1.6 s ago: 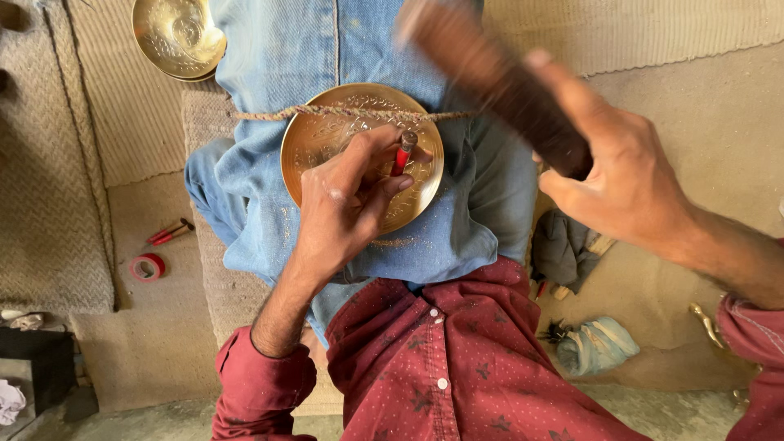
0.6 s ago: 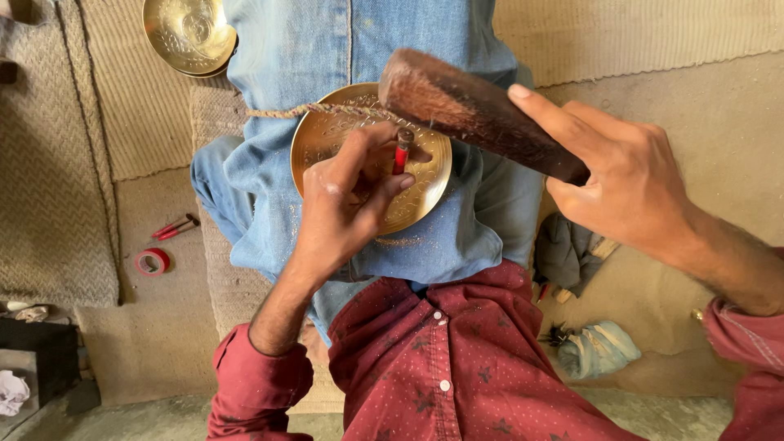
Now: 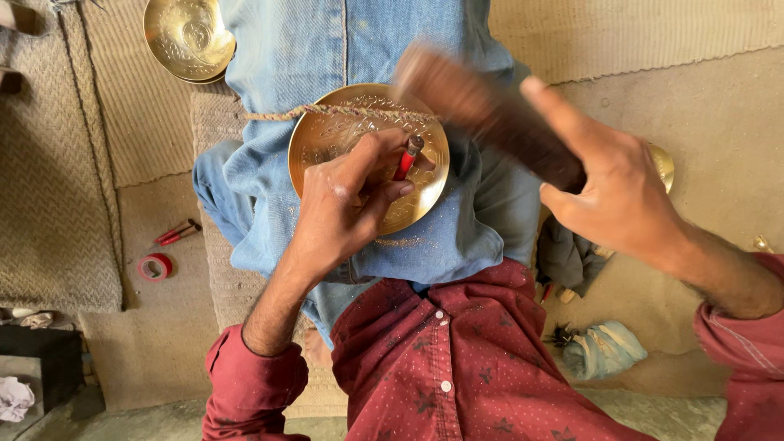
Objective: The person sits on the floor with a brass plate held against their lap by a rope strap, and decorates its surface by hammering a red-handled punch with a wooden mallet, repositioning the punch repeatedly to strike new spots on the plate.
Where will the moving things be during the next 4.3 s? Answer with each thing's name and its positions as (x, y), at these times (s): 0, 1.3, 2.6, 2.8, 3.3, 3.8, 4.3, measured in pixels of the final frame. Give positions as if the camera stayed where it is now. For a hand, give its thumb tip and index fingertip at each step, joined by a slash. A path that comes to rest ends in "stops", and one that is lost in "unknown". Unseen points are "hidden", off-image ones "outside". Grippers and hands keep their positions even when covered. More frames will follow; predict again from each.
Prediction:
dark wooden mallet: (505, 125) (518, 121) (505, 91) (510, 90) (534, 116) (576, 61) (519, 78)
red-handled metal punch: (407, 160) (351, 136) (388, 149) (389, 149) (392, 153) (400, 144) (402, 146)
left hand: (412, 187)/(402, 136) (374, 154)/(344, 120) (401, 163)/(380, 124) (401, 163)/(380, 128) (401, 161)/(381, 127) (408, 161)/(395, 122) (409, 162)/(393, 123)
right hand: (548, 181)/(535, 84) (538, 184)/(564, 105) (562, 147)/(520, 40) (570, 151)/(531, 36) (594, 132)/(506, 71) (572, 129)/(608, 16) (557, 153)/(558, 40)

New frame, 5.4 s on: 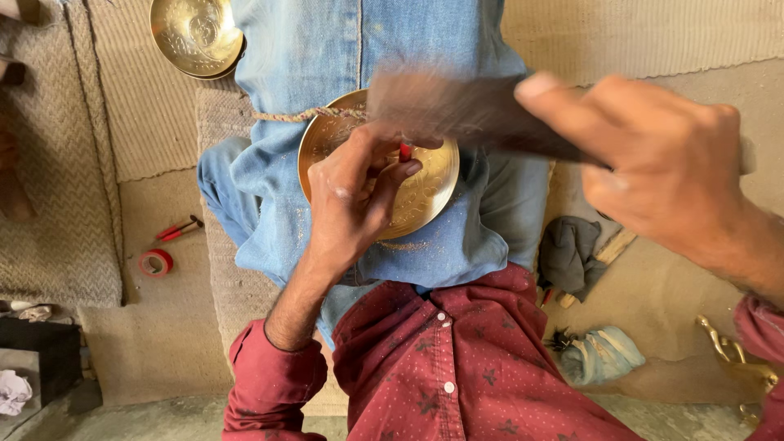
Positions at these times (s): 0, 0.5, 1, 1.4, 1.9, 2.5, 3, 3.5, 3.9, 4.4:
dark wooden mallet: (533, 120) (494, 111) (506, 124) (511, 125) (478, 95) (497, 69) (502, 130) (651, 185) (713, 245) (584, 188)
red-handled metal punch: (404, 152) (373, 170) (370, 167) (372, 168) (374, 166) (366, 166) (390, 164) (460, 177) stops
left hand: (409, 164)/(400, 130) (385, 179)/(357, 146) (382, 176)/(347, 144) (384, 177)/(350, 147) (386, 175)/(360, 143) (378, 177)/(352, 148) (405, 179)/(385, 140) (446, 193)/(472, 156) (452, 207)/(480, 167) (451, 207)/(480, 161)
right hand: (594, 144)/(527, 80) (540, 129)/(510, 63) (557, 140)/(481, 90) (562, 146)/(475, 81) (553, 140)/(487, 37) (562, 122)/(508, 18) (541, 170)/(552, 102) (567, 238)/(620, 201) (621, 244)/(748, 220) (596, 223)/(630, 172)

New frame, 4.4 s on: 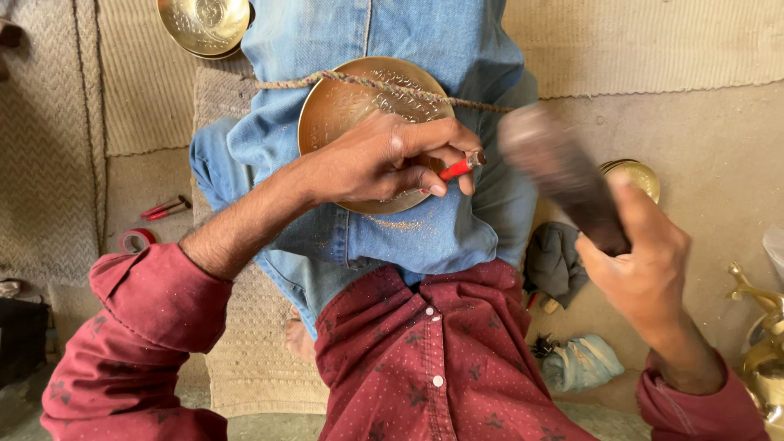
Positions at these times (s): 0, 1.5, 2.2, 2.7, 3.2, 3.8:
dark wooden mallet: (573, 186) (614, 167) (569, 181) (609, 169) (564, 166) (572, 193)
left hand: (445, 193)/(476, 148) (453, 196)/(476, 159) (455, 194)/(480, 158) (452, 194)/(481, 155) (451, 193)/(474, 156) outside/(514, 432)
right hand: (584, 223)/(618, 170) (617, 201)/(680, 160) (592, 216)/(613, 174) (601, 217)/(648, 146) (601, 213)/(626, 172) (534, 230)/(580, 181)

